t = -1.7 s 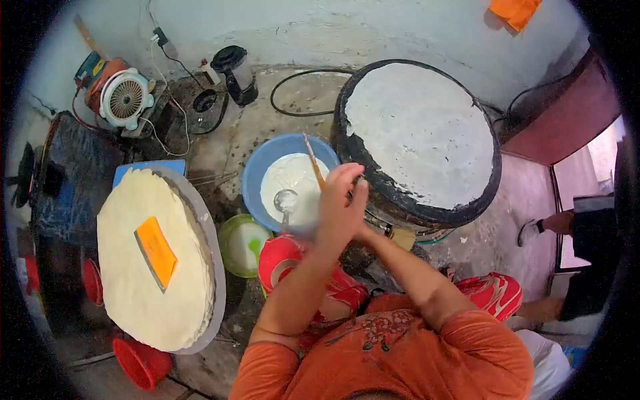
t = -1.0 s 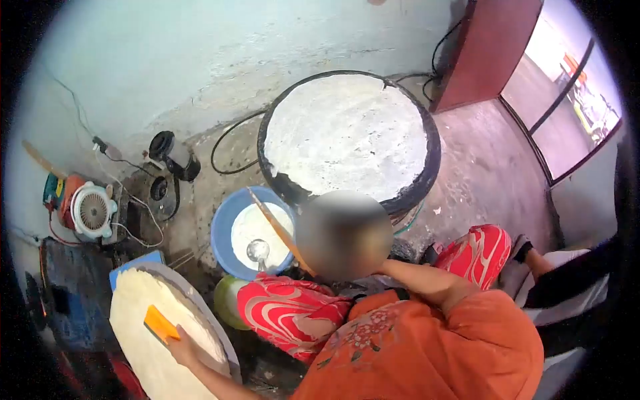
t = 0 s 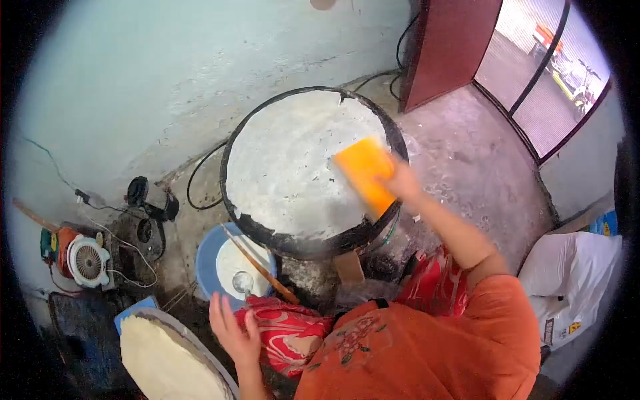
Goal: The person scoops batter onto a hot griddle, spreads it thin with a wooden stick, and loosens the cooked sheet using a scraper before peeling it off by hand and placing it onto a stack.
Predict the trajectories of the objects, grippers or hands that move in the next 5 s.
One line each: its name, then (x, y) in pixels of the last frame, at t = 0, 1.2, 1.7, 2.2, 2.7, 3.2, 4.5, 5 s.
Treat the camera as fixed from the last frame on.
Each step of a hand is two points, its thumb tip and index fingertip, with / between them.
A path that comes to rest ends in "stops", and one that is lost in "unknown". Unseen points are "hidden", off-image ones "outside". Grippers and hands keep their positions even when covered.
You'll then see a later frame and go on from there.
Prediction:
orange scraper with metal blade: (365, 176) (273, 85) (215, 201) (300, 196) (401, 177) (344, 275) (329, 301) (334, 305)
left hand: (250, 314)/(224, 298) (233, 278)/(224, 274) (231, 296)/(220, 291) (230, 330)/(222, 325) (232, 332)/(225, 324) (234, 330)/(225, 321) (238, 331)/(225, 326) (237, 333)/(223, 328)
right hand: (376, 179)/(384, 148) (289, 82)/(280, 72) (212, 204)/(205, 212) (321, 200)/(322, 181) (410, 178)/(416, 162) (359, 277)/(362, 254) (357, 283)/(346, 280) (362, 284)/(349, 281)

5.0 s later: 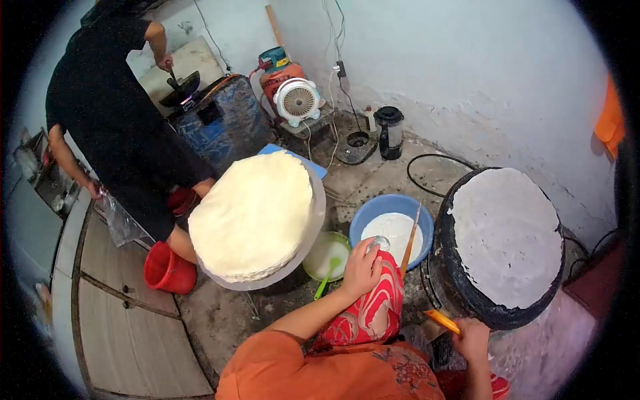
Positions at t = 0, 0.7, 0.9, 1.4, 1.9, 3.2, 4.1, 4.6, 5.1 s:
orange scraper with metal blade: (443, 321) (443, 321) (444, 321) (445, 324) (444, 329) (456, 334) (459, 330) (483, 314) (511, 263)
thin round white crepe sheet: (505, 236) (505, 236) (505, 236) (505, 236) (505, 236) (505, 236) (514, 240) (487, 239) (460, 193)
right hand: (457, 334)/(456, 324) (457, 334)/(458, 323) (457, 334)/(457, 324) (460, 335)/(461, 327) (454, 337)/(454, 333) (463, 345)/(463, 341) (466, 345)/(468, 336) (496, 328)/(499, 315) (535, 227)/(570, 203)

